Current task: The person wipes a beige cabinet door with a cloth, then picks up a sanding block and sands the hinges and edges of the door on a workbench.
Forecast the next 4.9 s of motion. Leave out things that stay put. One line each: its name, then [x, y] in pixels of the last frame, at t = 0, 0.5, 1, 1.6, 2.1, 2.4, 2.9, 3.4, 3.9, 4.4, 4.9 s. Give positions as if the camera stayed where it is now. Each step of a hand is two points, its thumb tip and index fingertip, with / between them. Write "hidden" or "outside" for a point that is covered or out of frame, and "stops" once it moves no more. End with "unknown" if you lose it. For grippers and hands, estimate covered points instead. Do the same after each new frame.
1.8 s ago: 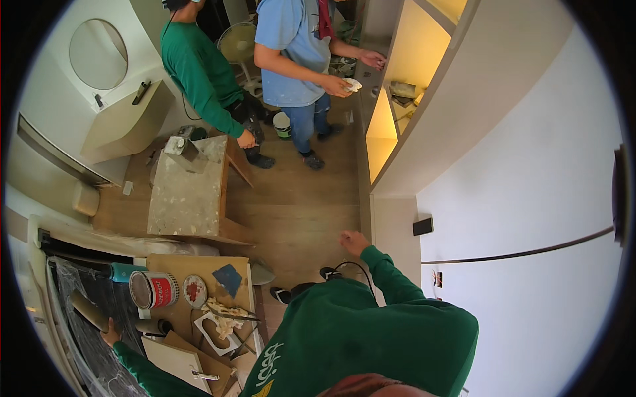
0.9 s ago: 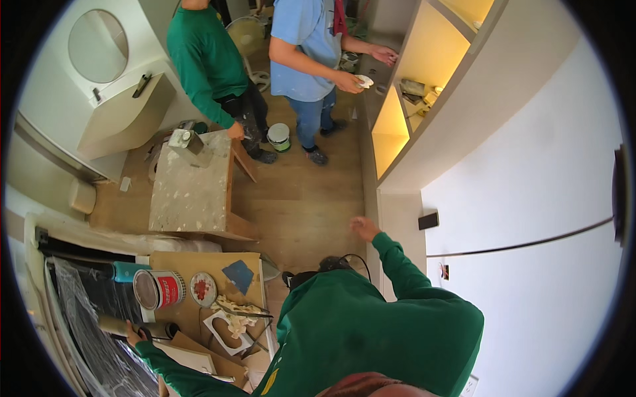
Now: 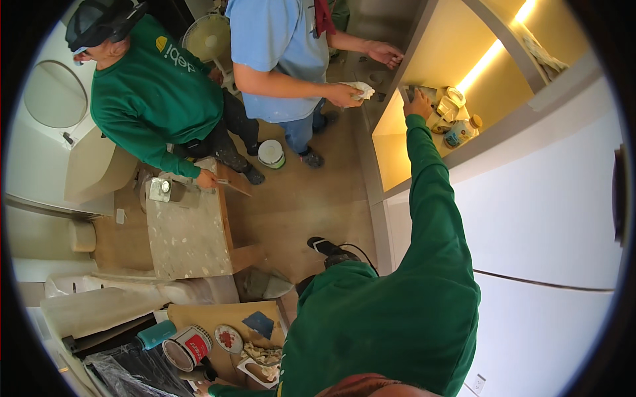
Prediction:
grey sanding block: [410, 94] [415, 73] [359, 138] outside outside outside outside outside outside outside outside
left hand: [185, 368]/[190, 376] [181, 371]/[182, 378] [191, 347]/[185, 340] [284, 377]/[280, 371] [290, 395]/[290, 392] outside outside outside stops
right hand: [407, 99]/[417, 88] [424, 83]/[424, 83] [370, 121]/[365, 122] [292, 373]/[269, 358] outside outside outside outside outside outside outside

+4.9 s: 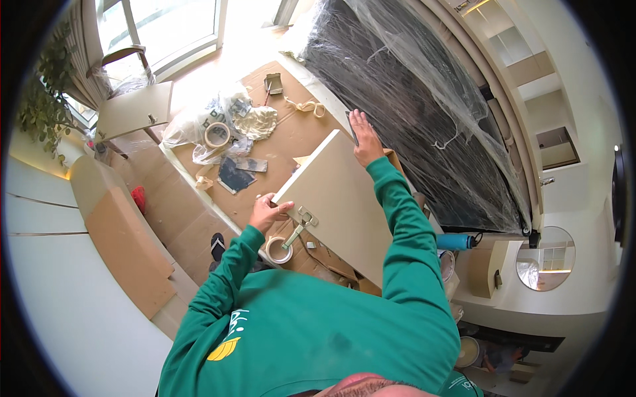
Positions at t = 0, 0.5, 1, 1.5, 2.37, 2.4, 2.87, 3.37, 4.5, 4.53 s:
grey sanding block: [353, 126] [353, 268] [293, 316] [241, 272] [274, 196] [276, 197] [286, 200] [298, 187] [307, 187] [310, 180]
beige cabinet door with hinges: [338, 203] [360, 215] [357, 225] [357, 221] [357, 221] [357, 221] [359, 222] [357, 220] [355, 226] [354, 225]
left hand: [291, 202]/[287, 199] [332, 147]/[322, 158] [318, 152]/[316, 159] [292, 180]/[289, 187] [255, 199]/[277, 203] [258, 200]/[281, 204] [263, 206]/[290, 210] [273, 201]/[298, 208] [287, 183]/[305, 197] [293, 174]/[313, 184]
right hand: [359, 139]/[350, 113] [344, 281]/[364, 257] [282, 328]/[316, 319] [235, 283]/[254, 268] [321, 249]/[342, 260] [325, 247]/[347, 259] [343, 240]/[339, 241] [348, 244]/[344, 243] [344, 254]/[340, 250] [344, 254]/[340, 249]

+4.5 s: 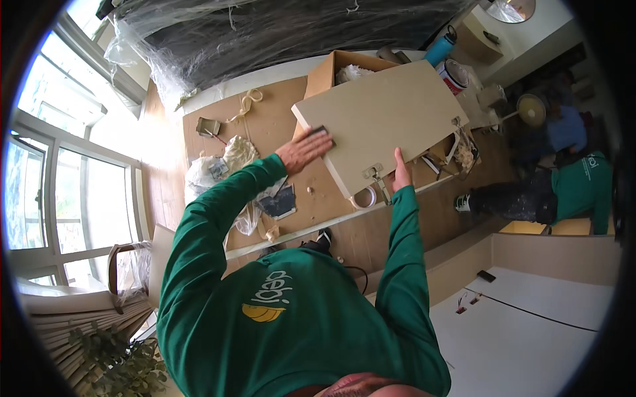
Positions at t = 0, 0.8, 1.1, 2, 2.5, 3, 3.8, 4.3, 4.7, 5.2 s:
grey sanding block: [320, 138] [304, 107] [339, 172] [280, 191] [380, 238] [440, 210] [462, 135] [464, 117] [464, 118] [467, 122]
beige cabinet door with hinges: [380, 123] [384, 119] [379, 117] [382, 119] [388, 127] [399, 129] [414, 124] [403, 120] stops
left hand: [306, 150]/[326, 137] [304, 129]/[319, 113] [324, 182]/[344, 171] [276, 194]/[272, 183] [369, 233]/[369, 227] [373, 195]/[385, 173] [371, 191]/[361, 169] [370, 177]/[361, 167] [364, 170]/[353, 147] [350, 166]/[337, 154]
right hand: [398, 147]/[391, 147] [399, 145]/[391, 145] [398, 144]/[390, 144] [403, 151]/[395, 151] [390, 237]/[394, 215] [444, 200]/[456, 191] [462, 140]/[455, 131] [463, 126]/[455, 116] [457, 122]/[450, 113] [464, 113]/[464, 105]

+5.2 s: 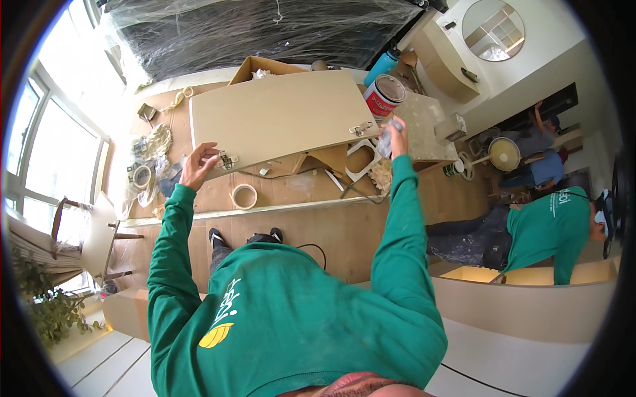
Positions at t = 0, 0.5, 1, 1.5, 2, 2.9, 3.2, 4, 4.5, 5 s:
grey sanding block: [389, 138] [365, 148] [367, 149] [367, 145] [360, 145] [388, 140] [367, 147] [315, 159] [281, 165] [296, 156]
beige cabinet door with hinges: [280, 117] [287, 114] [292, 120] [292, 116] [292, 117] [293, 116] [292, 117] [286, 119] [280, 118] [280, 119]
left hand: [217, 154]/[215, 143] [235, 99]/[228, 88] [239, 102]/[233, 92] [238, 102]/[233, 92] [237, 102]/[232, 92] [238, 102]/[233, 92] [239, 101]/[234, 92] [244, 100]/[238, 90] [251, 102]/[244, 86] [253, 101]/[246, 85]
right hand: [385, 127]/[389, 119] [363, 152]/[363, 137] [349, 154]/[348, 138] [354, 154]/[351, 137] [353, 155]/[347, 138] [387, 146]/[392, 128] [361, 155]/[359, 136] [306, 172]/[300, 154] [285, 176]/[275, 156] [286, 173]/[278, 152]

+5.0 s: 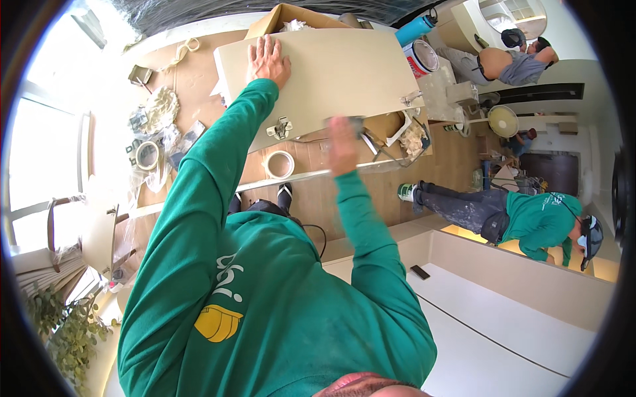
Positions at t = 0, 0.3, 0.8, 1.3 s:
grey sanding block: [345, 127] [308, 139] [358, 121] [393, 116]
right hand: [330, 143]/[326, 121] [305, 153]/[299, 132] [341, 135]/[340, 116] [372, 124]/[375, 107]

